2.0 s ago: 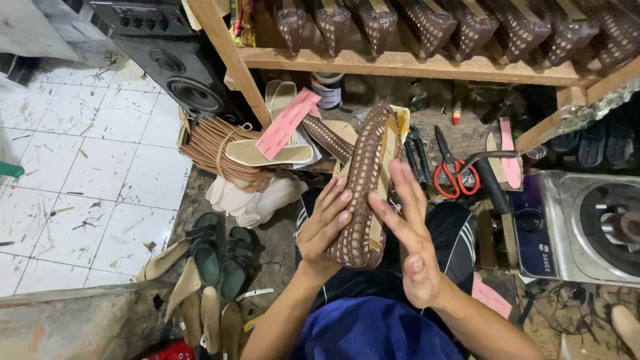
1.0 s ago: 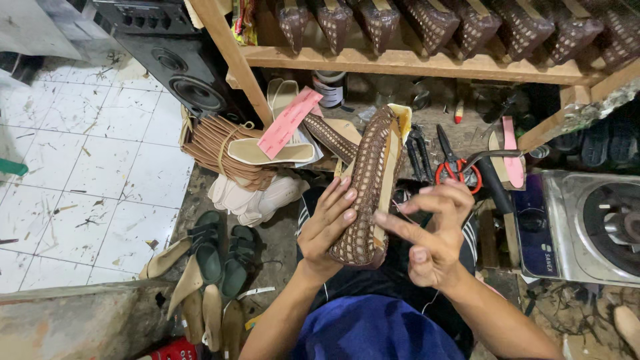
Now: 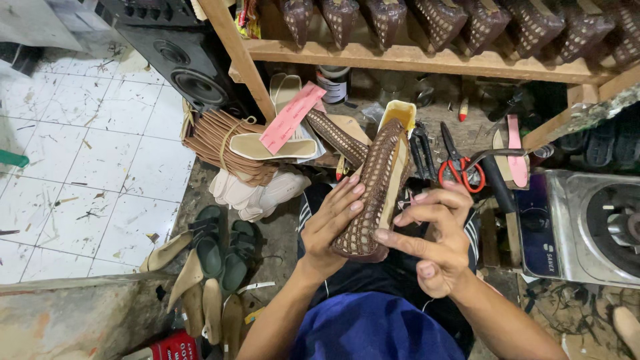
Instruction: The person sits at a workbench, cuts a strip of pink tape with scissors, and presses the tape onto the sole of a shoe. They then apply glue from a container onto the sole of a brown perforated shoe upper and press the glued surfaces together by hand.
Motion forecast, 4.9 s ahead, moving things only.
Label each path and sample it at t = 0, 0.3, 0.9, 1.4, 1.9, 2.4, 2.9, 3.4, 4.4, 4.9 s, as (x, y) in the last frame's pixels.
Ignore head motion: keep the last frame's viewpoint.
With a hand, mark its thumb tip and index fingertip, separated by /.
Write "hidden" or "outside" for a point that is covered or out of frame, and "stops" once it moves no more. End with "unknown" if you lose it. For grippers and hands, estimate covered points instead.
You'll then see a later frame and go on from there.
brown perforated shoe on a last: (374, 194) (376, 199) (375, 206) (375, 213) (373, 218) (374, 226) (372, 230) (359, 225) (353, 227) (352, 228)
left hand: (372, 225)/(361, 201) (374, 226)/(362, 198) (370, 228)/(362, 195) (371, 235)/(360, 194) (375, 247)/(362, 195) (373, 256)/(366, 200) (378, 259)/(370, 202) (317, 210)/(327, 188) (323, 209)/(338, 180) (330, 214)/(328, 180)
right hand: (419, 263)/(381, 226) (420, 261)/(384, 224) (413, 256)/(383, 224) (407, 244)/(382, 218) (405, 242)/(381, 219) (401, 246)/(381, 220) (396, 245)/(380, 224) (417, 138)/(407, 122) (375, 219)/(375, 169) (357, 221)/(367, 169)

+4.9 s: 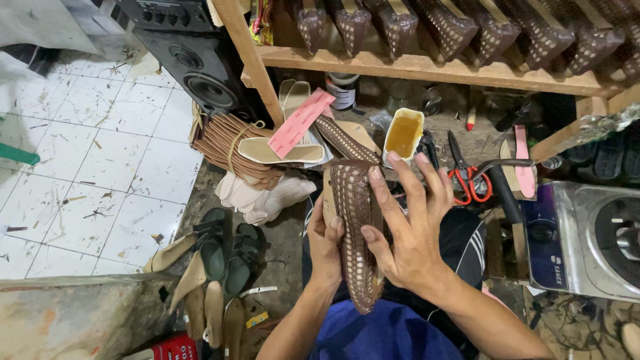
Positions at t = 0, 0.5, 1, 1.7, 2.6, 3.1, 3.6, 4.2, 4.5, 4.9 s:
brown perforated shoe on a last: (358, 234) (360, 239) (361, 245) (358, 253) (357, 255) (351, 250) (335, 248) (355, 232) stops
left hand: (337, 219)/(334, 186) (338, 222)/(344, 188) (333, 220)/(351, 193) (333, 216)/(355, 195) (335, 213)/(358, 195) (326, 209)/(354, 207) (305, 221)/(344, 217) (327, 209)/(352, 184) (331, 210)/(346, 184) (333, 214)/(350, 185)
right hand: (364, 227)/(375, 176) (375, 219)/(374, 177) (379, 217)/(379, 177) (384, 225)/(377, 186) (386, 246)/(373, 215) (405, 222)/(385, 203) (415, 162)/(401, 150) (404, 226)/(381, 184) (384, 229)/(367, 181) (387, 225)/(374, 181)

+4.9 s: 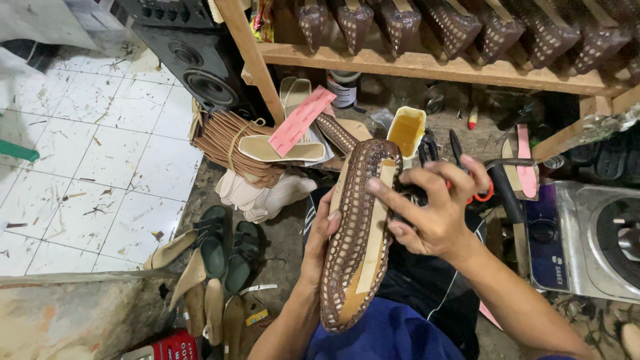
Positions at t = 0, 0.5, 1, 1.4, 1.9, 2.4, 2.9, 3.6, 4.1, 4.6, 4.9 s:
brown perforated shoe on a last: (359, 234) (358, 234) (360, 233) (360, 231) (360, 232) (362, 236) (339, 229) (343, 225) (362, 214) (367, 214) (367, 212)
left hand: (333, 213)/(351, 184) (333, 212)/(348, 184) (335, 213)/(350, 181) (334, 210)/(348, 180) (335, 212)/(349, 180) (336, 214)/(353, 183) (313, 218)/(349, 209) (314, 211)/(351, 199) (334, 209)/(355, 181) (339, 209)/(360, 182) (339, 207)/(359, 182)
right hand: (388, 225)/(375, 180) (397, 231)/(381, 191) (392, 245)/(377, 208) (387, 253)/(372, 222) (388, 250)/(370, 225) (393, 224)/(376, 195) (420, 145)/(411, 120) (425, 157)/(411, 156) (393, 247)/(369, 200) (396, 245)/(379, 206) (394, 254)/(375, 217)

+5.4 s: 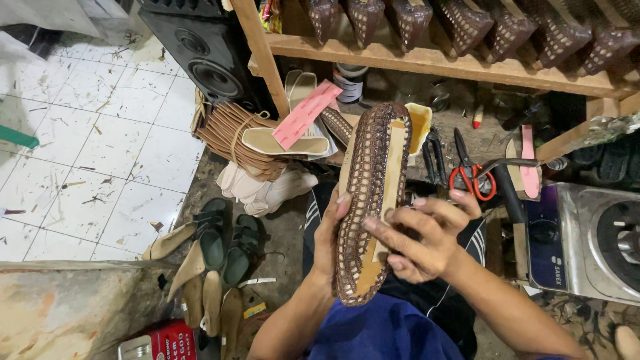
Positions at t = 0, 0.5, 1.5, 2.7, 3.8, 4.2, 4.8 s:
brown perforated shoe on a last: (371, 203) (369, 201) (345, 204) (367, 192) stops
left hand: (343, 196)/(363, 174) (341, 194)/(361, 175) (312, 212)/(324, 175) (340, 205)/(343, 159) (346, 198)/(353, 162) stops
right hand: (391, 258)/(373, 223) (388, 264)/(371, 231) (422, 151)/(413, 147) (391, 255)/(371, 215) (387, 270)/(366, 234) (383, 275)/(365, 242) (388, 251)/(365, 228)

